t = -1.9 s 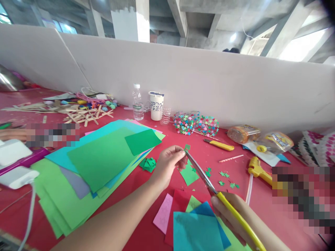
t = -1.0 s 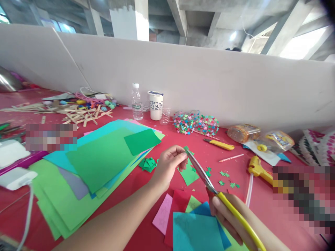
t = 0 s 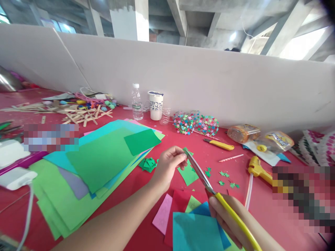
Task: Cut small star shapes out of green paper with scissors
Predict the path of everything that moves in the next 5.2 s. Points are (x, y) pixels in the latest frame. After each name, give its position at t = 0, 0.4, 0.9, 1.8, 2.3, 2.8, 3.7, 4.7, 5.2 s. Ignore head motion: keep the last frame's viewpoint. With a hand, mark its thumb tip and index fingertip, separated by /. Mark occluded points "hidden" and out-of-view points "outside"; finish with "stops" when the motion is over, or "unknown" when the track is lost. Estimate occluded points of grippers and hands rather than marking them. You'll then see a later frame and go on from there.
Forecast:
yellow-handled scissors: (216, 194) (216, 193) (216, 193) (221, 189) (222, 172) (223, 171) (229, 169) (226, 170) (226, 181)
small green paper star: (185, 150) (185, 149) (185, 150) (207, 184) (221, 182) (221, 182) (221, 182) (221, 182) hidden
small green paper rectangle: hidden hidden hidden (192, 161) (192, 161) (192, 161) (192, 161) (194, 154) (211, 182)
left hand: (187, 155)/(186, 158) (187, 155)/(186, 158) (187, 155)/(186, 157) (213, 193)/(208, 193) (185, 163)/(181, 162) (170, 156)/(171, 157) (190, 166)/(191, 163) (193, 158)/(192, 156) (215, 189)/(211, 186)
right hand: (207, 192)/(214, 217) (205, 193)/(216, 216) (204, 195)/(218, 215) (211, 190)/(217, 196) (224, 180)/(227, 184) (228, 179)/(228, 183) (225, 173)/(232, 180) (224, 176)/(234, 183) (218, 186)/(225, 192)

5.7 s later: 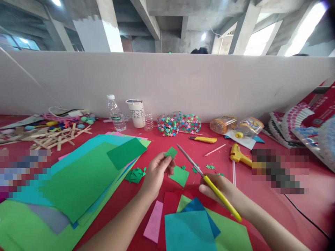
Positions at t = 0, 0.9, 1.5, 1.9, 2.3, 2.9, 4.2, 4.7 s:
yellow-handled scissors: (205, 178) (204, 186) (203, 187) (204, 187) (203, 187) (203, 186) (201, 189) (201, 188)
right hand: (197, 185)/(210, 193) (195, 195)/(210, 204) (194, 191)/(205, 207) (194, 191)/(206, 206) (192, 190)/(208, 205) (191, 191)/(209, 203) (193, 190)/(201, 210) (192, 190)/(203, 209)

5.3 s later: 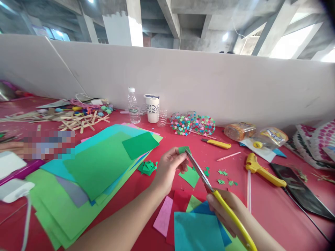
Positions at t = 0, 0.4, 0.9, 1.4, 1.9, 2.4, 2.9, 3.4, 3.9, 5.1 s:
left hand: (186, 154)/(185, 158) (182, 152)/(182, 157) (183, 153)/(183, 159) (183, 152)/(183, 159) (184, 152)/(182, 158) (183, 152)/(181, 158) (185, 154)/(185, 163) (187, 156)/(186, 166) (187, 156)/(186, 166) (182, 151)/(182, 156)
right hand: (202, 192)/(212, 210) (206, 193)/(214, 211) (209, 196)/(214, 213) (206, 194)/(219, 213) (205, 195)/(218, 212) (204, 195)/(218, 213) (211, 195)/(213, 214) (209, 196)/(211, 214) (209, 191)/(212, 214) (204, 192)/(213, 212)

